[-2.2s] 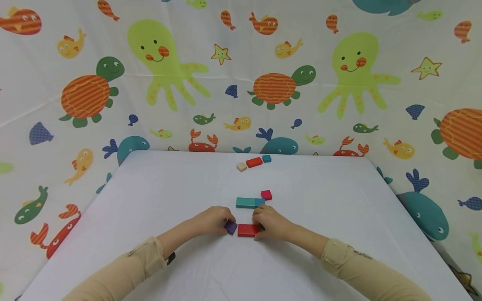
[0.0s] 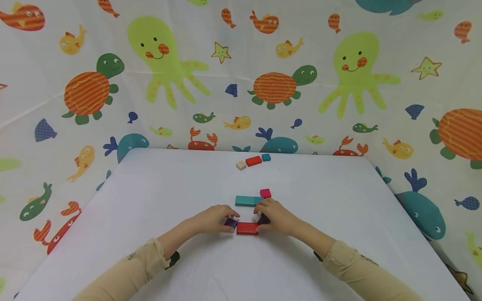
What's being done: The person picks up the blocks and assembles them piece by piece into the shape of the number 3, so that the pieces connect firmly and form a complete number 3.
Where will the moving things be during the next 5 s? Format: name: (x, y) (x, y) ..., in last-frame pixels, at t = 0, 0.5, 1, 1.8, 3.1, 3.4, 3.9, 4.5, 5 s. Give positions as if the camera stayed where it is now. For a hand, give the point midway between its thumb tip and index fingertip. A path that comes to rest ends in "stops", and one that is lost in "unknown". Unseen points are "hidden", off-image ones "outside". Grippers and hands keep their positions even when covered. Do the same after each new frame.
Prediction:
left hand: (232, 227) (232, 218) (230, 203) (234, 200) (236, 203) stops
right hand: (251, 224) (255, 212) (254, 199) (260, 190) (263, 167) (264, 159) stops

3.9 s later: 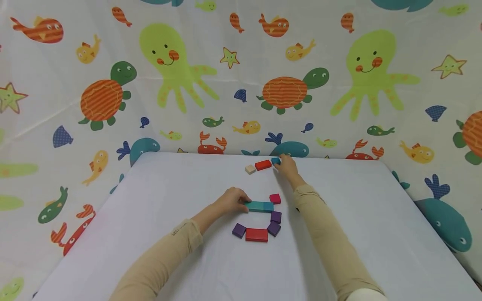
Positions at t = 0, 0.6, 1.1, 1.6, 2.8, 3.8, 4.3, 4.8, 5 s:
small teal-blue square block: (276, 161) (275, 160) (276, 160) (280, 162) (281, 173) (273, 188) stops
right hand: (272, 160) (273, 162) (273, 162) (278, 164) (280, 175) (271, 189) stops

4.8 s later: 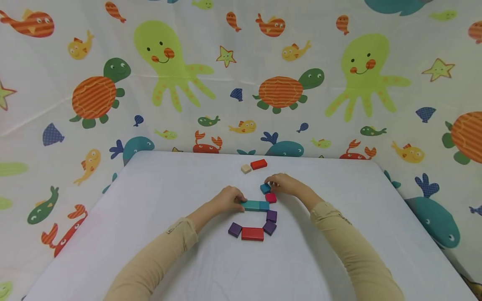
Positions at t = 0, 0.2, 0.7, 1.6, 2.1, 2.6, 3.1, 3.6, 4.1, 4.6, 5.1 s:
left hand: (241, 207) (241, 206) (241, 207) (242, 207) (242, 207) (241, 208) (242, 205) (241, 196) (238, 195) (237, 198) (238, 194)
right hand: (264, 189) (264, 189) (265, 188) (266, 189) (266, 188) (266, 189) (266, 187) (265, 183) (263, 170) (261, 164) (260, 166)

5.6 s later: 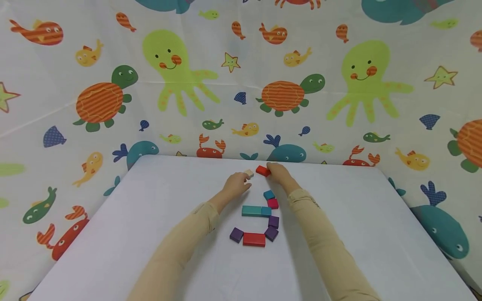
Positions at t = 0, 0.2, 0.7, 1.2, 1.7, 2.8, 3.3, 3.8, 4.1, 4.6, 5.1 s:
long red block: (264, 171) (264, 171) (271, 168) (287, 169) (300, 180) (296, 188) (291, 185) (282, 180) (275, 174) (265, 172) (259, 177)
small beige wooden block: (249, 174) (249, 173) (249, 173) (252, 173) hidden (261, 179) (256, 187) (244, 194) (238, 192) (221, 197) (214, 202)
left hand: (246, 182) (243, 178) (246, 170) (251, 172) (249, 173) (261, 179) (259, 187) (246, 195) (238, 194) (220, 200) (213, 205)
right hand: (264, 173) (264, 173) (271, 172) (287, 172) (300, 185) (296, 192) (291, 189) (281, 183) (273, 178) (264, 177) (258, 180)

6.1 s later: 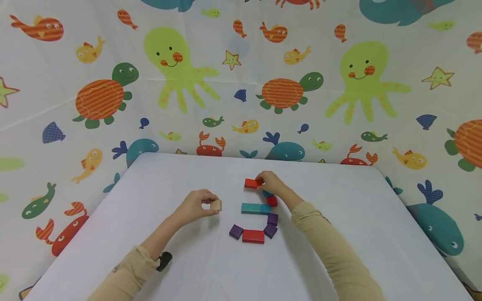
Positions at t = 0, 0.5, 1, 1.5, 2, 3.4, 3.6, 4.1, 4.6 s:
small beige wooden block: (215, 205) (216, 206) (218, 204) (224, 194) (232, 189) (241, 187) stops
left hand: (214, 208) (215, 209) (216, 207) (222, 196) (230, 191) (237, 189) stops

